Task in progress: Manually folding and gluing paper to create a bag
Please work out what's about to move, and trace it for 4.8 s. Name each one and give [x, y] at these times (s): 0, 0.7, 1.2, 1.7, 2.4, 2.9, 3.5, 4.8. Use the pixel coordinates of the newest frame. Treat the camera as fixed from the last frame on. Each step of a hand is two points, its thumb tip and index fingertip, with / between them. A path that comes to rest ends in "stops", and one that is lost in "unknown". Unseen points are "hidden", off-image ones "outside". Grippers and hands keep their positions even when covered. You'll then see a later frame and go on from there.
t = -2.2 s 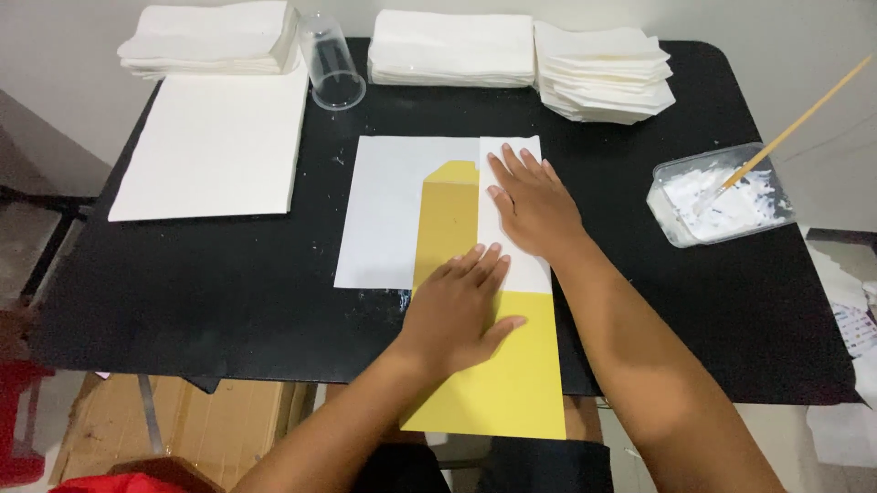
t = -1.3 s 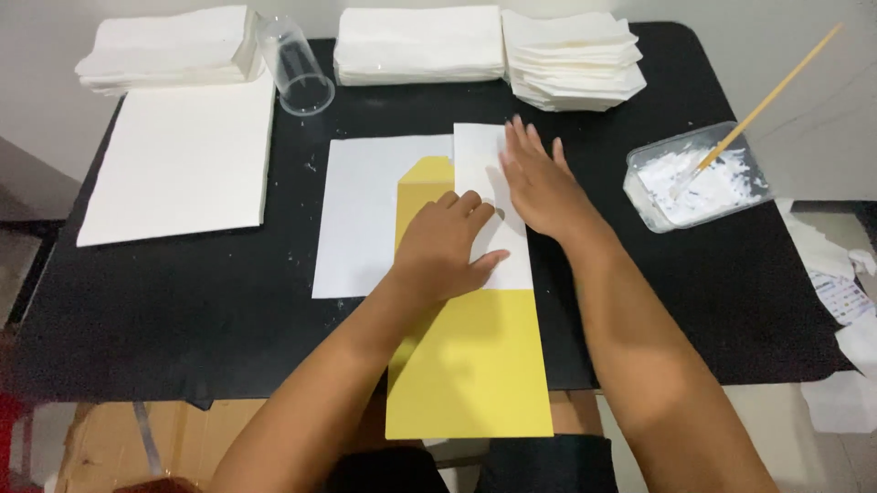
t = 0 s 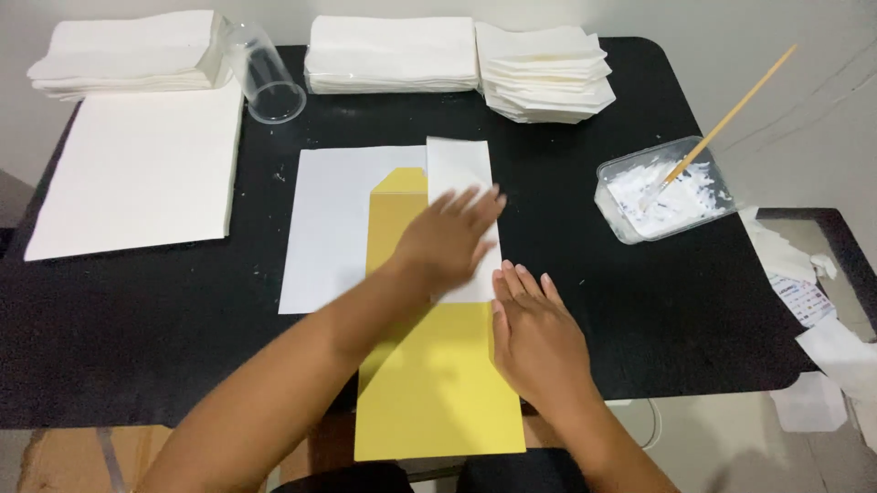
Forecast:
white paper sheet: [392, 226] [394, 225] [403, 228] [395, 226] [420, 227] [428, 227] [433, 229] [430, 221]
left hand: [494, 241]/[503, 200] [418, 285]/[421, 246] [372, 165]/[364, 153] [332, 173]/[323, 144] [358, 186]/[354, 205] [421, 184]/[418, 203] [433, 200]/[427, 224] [427, 288]/[444, 252]
right hand: [497, 308]/[496, 275] [427, 200]/[440, 168] [429, 200]/[444, 168] [430, 202]/[444, 170] [430, 202]/[443, 170] [431, 203]/[444, 169] [443, 203]/[443, 168] [436, 193]/[442, 169]

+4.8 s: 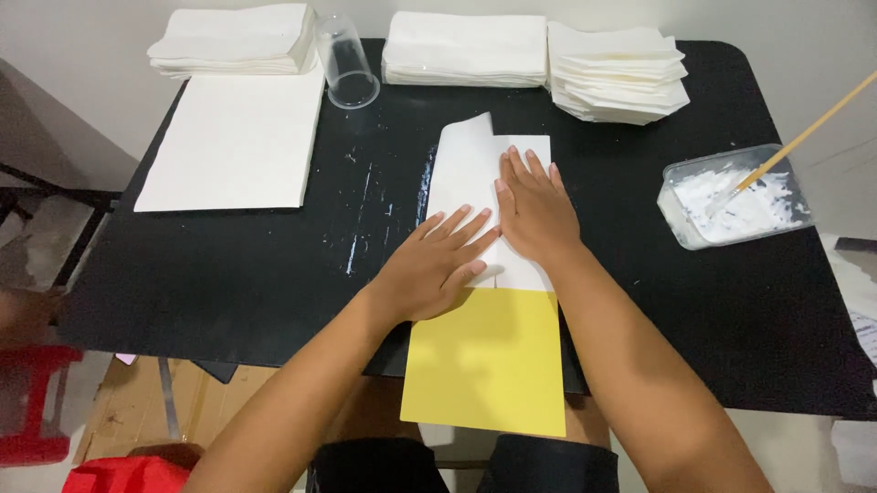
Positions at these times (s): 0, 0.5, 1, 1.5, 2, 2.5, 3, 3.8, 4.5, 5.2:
left hand: [482, 266]/[499, 236] [496, 256]/[499, 216] [484, 143]/[474, 113] [468, 131]/[470, 128] [463, 134]/[465, 132] [472, 137]/[475, 132] [478, 138]/[468, 113] [505, 254]/[481, 206] [494, 259]/[476, 214] [471, 255]/[474, 206]
right hand: [497, 179]/[503, 158] [494, 180]/[503, 158] [500, 178]/[503, 164] [499, 177]/[499, 160] [484, 196]/[501, 162] [484, 197]/[501, 160] [484, 196]/[500, 160] [490, 184]/[504, 149] [427, 156]/[432, 139] [516, 195]/[516, 164]

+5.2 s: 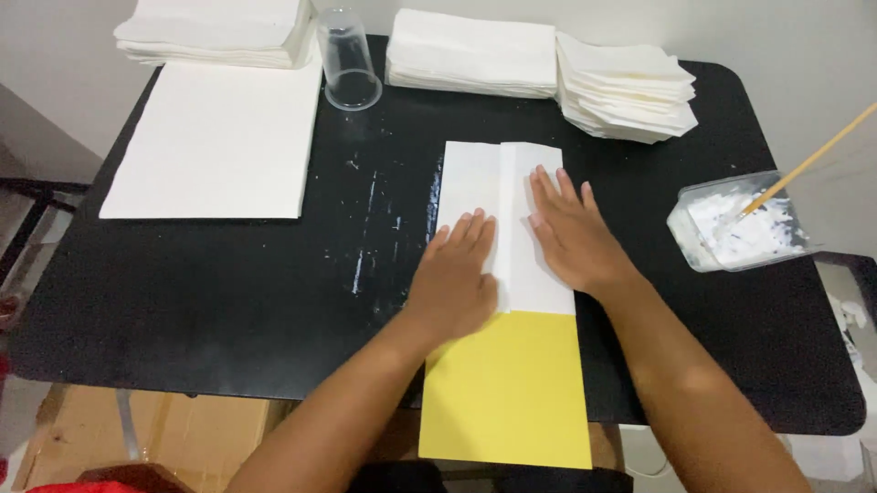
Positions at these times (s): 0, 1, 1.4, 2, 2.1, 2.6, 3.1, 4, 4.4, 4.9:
white paper sheet: [503, 225] [506, 223] [501, 222] [501, 229] [497, 222] [508, 226] [587, 254] stops
yellow cardboard template: [503, 327] [503, 327] [503, 327] [503, 327] [503, 327] [515, 330] [586, 360] [588, 361] stops
left hand: [489, 276]/[490, 223] [510, 264]/[506, 222] [522, 272]/[507, 229] [519, 270]/[509, 224] [519, 274]/[506, 225] [531, 272]/[516, 220] [611, 303]/[594, 245] [594, 229]/[575, 183] [595, 232]/[580, 181] [546, 244]/[546, 226]
right hand: [535, 213]/[532, 179] [519, 232]/[524, 190] [497, 212]/[483, 174] [446, 155]/[454, 129] [474, 205]/[497, 211] [525, 462]/[527, 410] [638, 488]/[580, 449] [603, 368]/[595, 338] [605, 364]/[595, 332] [609, 301]/[608, 325]

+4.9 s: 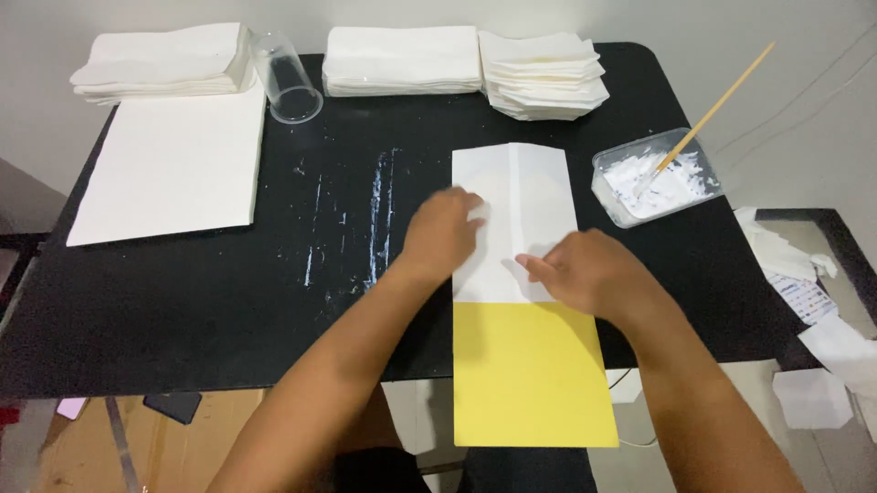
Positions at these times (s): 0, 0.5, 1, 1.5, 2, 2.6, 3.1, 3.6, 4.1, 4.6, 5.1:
white paper sheet: [515, 222] [518, 225] [519, 228] [516, 224] [511, 221] [482, 223] [484, 222] [483, 220] [481, 222] [479, 220] [466, 221]
wooden glue brush: [703, 120] [703, 120] [703, 120] [703, 120] [703, 120] [703, 120] [703, 120] [714, 114] [761, 98] [791, 128] [591, 144]
left hand: [478, 220]/[479, 205] [516, 224]/[514, 183] [521, 214]/[521, 182] [501, 181]/[486, 137] [485, 135]/[486, 136] [448, 208]/[444, 172] [532, 294]/[530, 246] [536, 288]/[530, 244] [532, 275]/[527, 245] [527, 279]/[521, 241] [505, 324]/[462, 272]
right hand: [526, 259]/[535, 284] [533, 199]/[525, 195] [540, 209]/[516, 205] [537, 203]/[526, 196] [537, 201]/[528, 191] [534, 201]/[526, 193] [554, 174]/[554, 165] [705, 99]/[710, 117] [740, 95]/[736, 104] [847, 102]/[842, 106] [589, 127]/[605, 114]

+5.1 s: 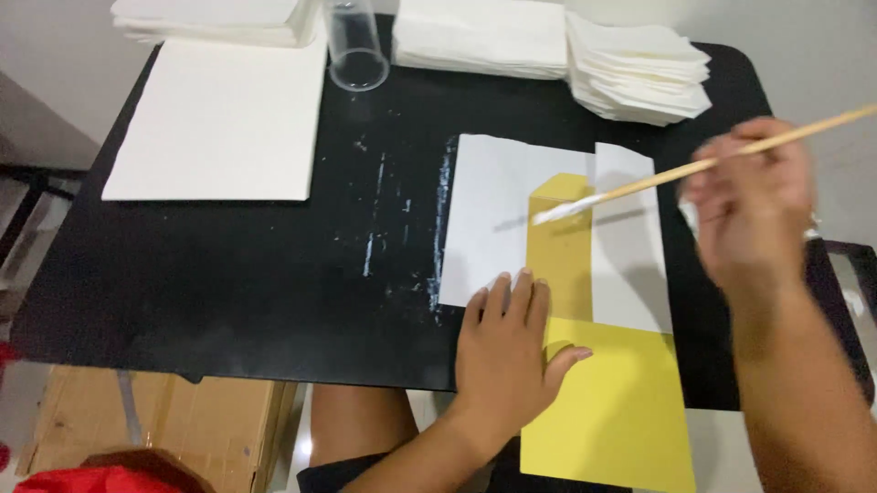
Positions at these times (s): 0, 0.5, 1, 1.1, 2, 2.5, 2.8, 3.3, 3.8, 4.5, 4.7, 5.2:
white paper sheet: [555, 230] [532, 229] stops
wooden glue brush: [713, 163] [569, 188] [566, 187] [583, 178] [573, 171] [551, 159] [547, 153] [567, 127] [561, 127] [558, 109] [550, 105] [526, 98]
left hand: [589, 351]/[541, 285] [567, 344]/[541, 293] stops
right hand: [723, 144]/[745, 132] [542, 199]/[549, 183] [536, 199]/[542, 185] [552, 189]/[564, 170] [541, 178]/[554, 164] [519, 172]/[533, 159] [511, 168]/[530, 158] [524, 142]/[543, 133] [526, 146]/[536, 127] [525, 124]/[535, 109] [526, 118]/[531, 94] [503, 105]/[519, 92]

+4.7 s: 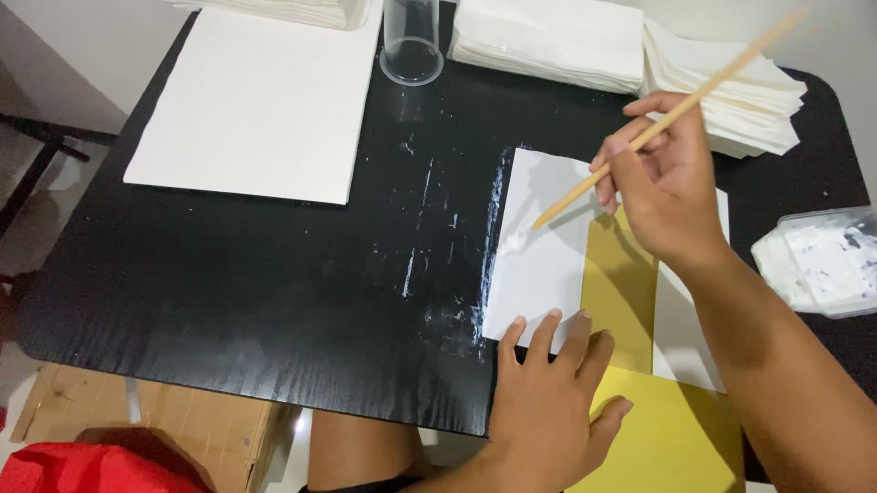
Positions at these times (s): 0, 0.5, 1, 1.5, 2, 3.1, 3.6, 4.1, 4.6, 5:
white paper sheet: [602, 266] [601, 266] [600, 265] [601, 266] [630, 273] [609, 263] [597, 264] stops
wooden glue brush: [654, 131] [622, 120] [626, 106] [667, 86] outside [681, 119] [651, 91] [661, 82] [669, 85] [631, 83]
right hand: [617, 141]/[630, 116] [590, 123]/[612, 111] [596, 108]/[616, 101] [630, 87]/[655, 81] outside [643, 120]/[663, 106] [616, 89]/[633, 80] [618, 83]/[637, 76] [629, 84]/[647, 76] [614, 58]/[643, 56]

